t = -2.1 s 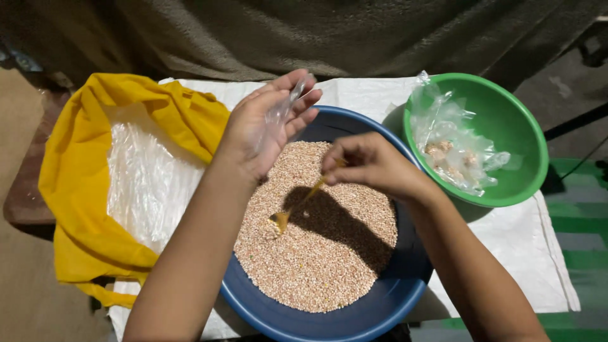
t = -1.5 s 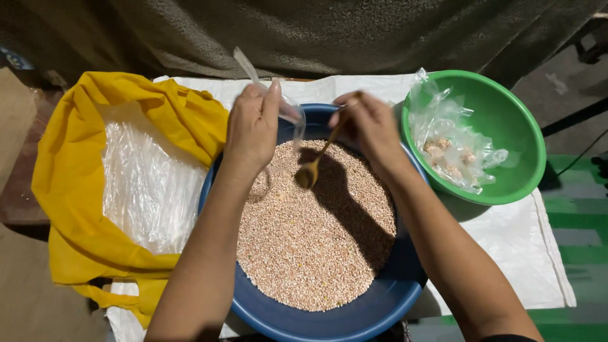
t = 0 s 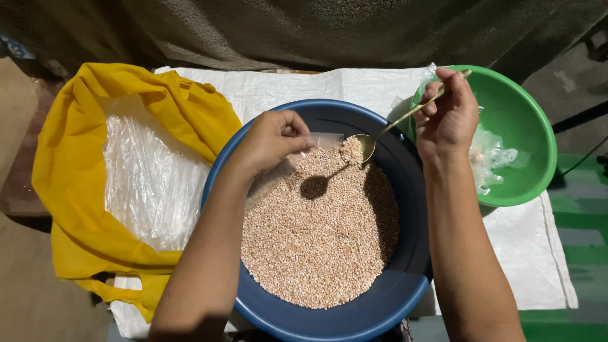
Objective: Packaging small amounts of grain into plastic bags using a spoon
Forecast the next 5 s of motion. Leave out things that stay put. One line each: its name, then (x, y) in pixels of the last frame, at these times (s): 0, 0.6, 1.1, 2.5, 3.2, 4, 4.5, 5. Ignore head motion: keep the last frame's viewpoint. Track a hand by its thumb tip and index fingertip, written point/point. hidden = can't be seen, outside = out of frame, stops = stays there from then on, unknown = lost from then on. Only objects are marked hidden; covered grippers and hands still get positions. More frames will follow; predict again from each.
long gold spoon: (404, 118) (406, 116) (421, 105) (425, 96) (418, 89) (322, 162) (364, 126) (427, 79)
narrow clear plastic bag: (290, 161) (280, 167) (295, 149) (300, 151) (304, 154) (286, 123) (289, 126) (302, 131)
left hand: (312, 144)/(312, 135) (322, 123)/(322, 122) (318, 124)/(326, 131) (325, 131)/(331, 135) (329, 154)/(333, 137) (309, 116)/(309, 95) (308, 119)/(316, 98) (322, 131)/(321, 112)
right hand: (459, 73)/(442, 70) (465, 73)/(448, 70) (488, 73)/(472, 70) (505, 61)/(483, 60) (504, 38)/(472, 38) (329, 112)/(322, 123) (403, 67)/(390, 71) (503, 37)/(485, 36)

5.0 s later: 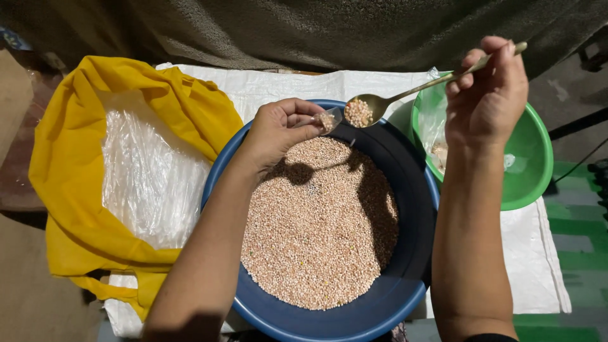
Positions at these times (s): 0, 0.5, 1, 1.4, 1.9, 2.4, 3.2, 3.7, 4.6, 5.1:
long gold spoon: (429, 85) (431, 63) (437, 53) (396, 153) (362, 145) (370, 139) (371, 118) (341, 214) stops
narrow clear plastic bag: (304, 133) (302, 132) (301, 130) (299, 126) (305, 128) (306, 145) (306, 136) (309, 136) (335, 125) (350, 88)
left hand: (324, 133)/(323, 115) (327, 133)/(325, 112) (328, 131)/(326, 108) (322, 122)/(320, 102) (325, 130)/(325, 105) (330, 141)/(331, 131) (323, 128)/(318, 124) (330, 131)/(315, 128) (344, 150)/(348, 136) (342, 135)/(350, 145)
right hand: (506, 45)/(489, 44) (528, 11)/(506, 13) outside/(531, 5) (374, 97)/(368, 92) (335, 115)/(329, 108) (351, 107)/(345, 102) (386, 87)/(392, 67) (328, 124)/(331, 101) (349, 86)/(348, 90) (397, 4)/outside

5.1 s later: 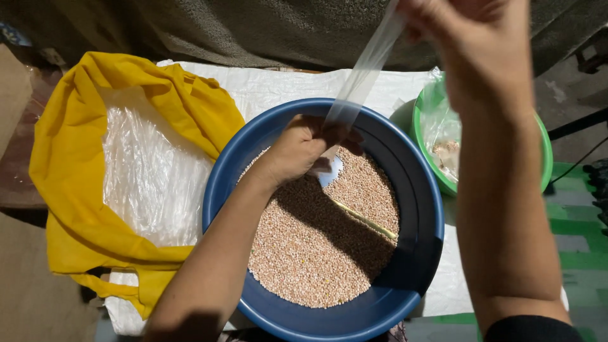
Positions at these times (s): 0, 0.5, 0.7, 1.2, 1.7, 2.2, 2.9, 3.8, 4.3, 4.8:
narrow clear plastic bag: (356, 85) (370, 84) (361, 78) (371, 77) (385, 95) (353, 82) (387, 99) (369, 118) (400, 103) (397, 92)
left hand: (346, 133)/(354, 143) (351, 136)/(361, 149) (349, 131)/(359, 147) (351, 132)/(355, 151) (360, 139)/(358, 165) (341, 129)/(348, 138) (363, 146)/(357, 170) (369, 128)/(365, 158) (364, 135)/(354, 164) (361, 137)/(353, 158)
right hand: (406, 2)/outside (353, 85)/(350, 69) (331, 122)/(320, 104) (362, 68)/(347, 95) (430, 4)/(432, 14) (380, 70)/(329, 71) (416, 26)/(406, 53) (417, 9)/(395, 74) outside/(525, 7) (359, 112)/(323, 105)

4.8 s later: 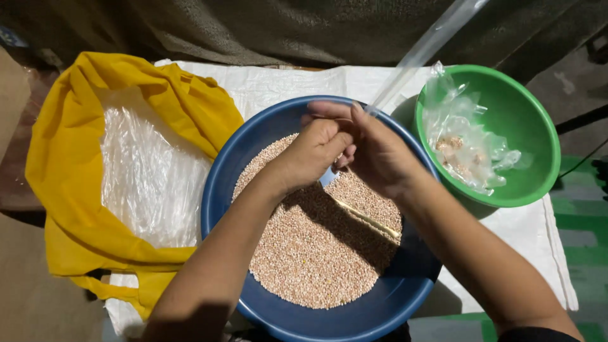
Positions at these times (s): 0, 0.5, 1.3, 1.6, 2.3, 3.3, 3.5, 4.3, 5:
narrow clear plastic bag: (394, 85) (409, 94) (325, 127) (348, 134) (320, 127) (306, 139) (320, 147) (310, 110) (323, 100)
left hand: (359, 133)/(351, 155) (365, 147)/(351, 171) (319, 87)/(318, 94) (344, 113)/(343, 123) (314, 96)/(319, 103) (320, 98)/(317, 103) (343, 139)/(338, 136) (325, 99)/(321, 105) (331, 99)/(326, 99)
right hand: (355, 107)/(319, 101) (467, 9)/(439, 45) (346, 149)/(342, 178) (344, 146)/(339, 161) (362, 126)/(359, 156) (342, 144)/(349, 171) (352, 121)/(354, 150) (302, 144)/(305, 149) (323, 120)/(331, 123)

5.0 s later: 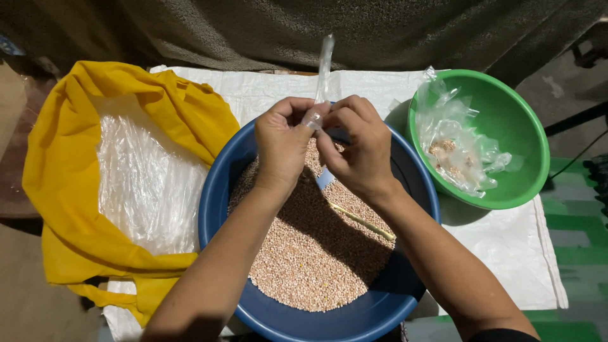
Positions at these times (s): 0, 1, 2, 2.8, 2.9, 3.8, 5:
narrow clear plastic bag: hidden hidden hidden hidden (133, 160) (291, 143) (315, 165)
left hand: (326, 105)/(321, 105) (328, 113)/(332, 117) (333, 123)/(330, 120) (157, 157)/(157, 156) (155, 151)/(156, 150) (310, 202)/(303, 195) (269, 107)/(269, 100)
right hand: (318, 126)/(326, 129) (332, 118)/(331, 110) (506, 128)/(507, 108) (366, 213)/(358, 196) (366, 211)/(359, 192) (311, 164)/(310, 163) (350, 205)/(345, 199)

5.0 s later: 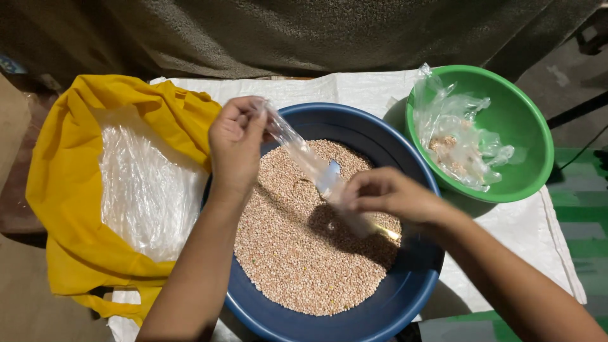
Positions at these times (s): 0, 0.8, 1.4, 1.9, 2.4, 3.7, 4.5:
long gold spoon: (353, 217) (351, 216) (365, 174) (323, 186) (397, 127) (435, 73) (433, 76)
narrow clear plastic bag: (312, 166) (298, 182) (285, 168) (288, 168) (290, 168) (294, 187) (293, 187)
left hand: (263, 110)/(262, 103) (326, 144)/(333, 158) (310, 134)/(306, 131) (296, 130)/(318, 141) (310, 136)/(322, 147) (317, 151)/(322, 170) (316, 151)/(321, 168)
right hand: (350, 206)/(344, 200) (370, 221)/(378, 213) (386, 167)/(385, 160) (335, 147)/(332, 156) (435, 82)/(426, 81) (490, 21)/(481, 18) (485, 26)/(478, 19)

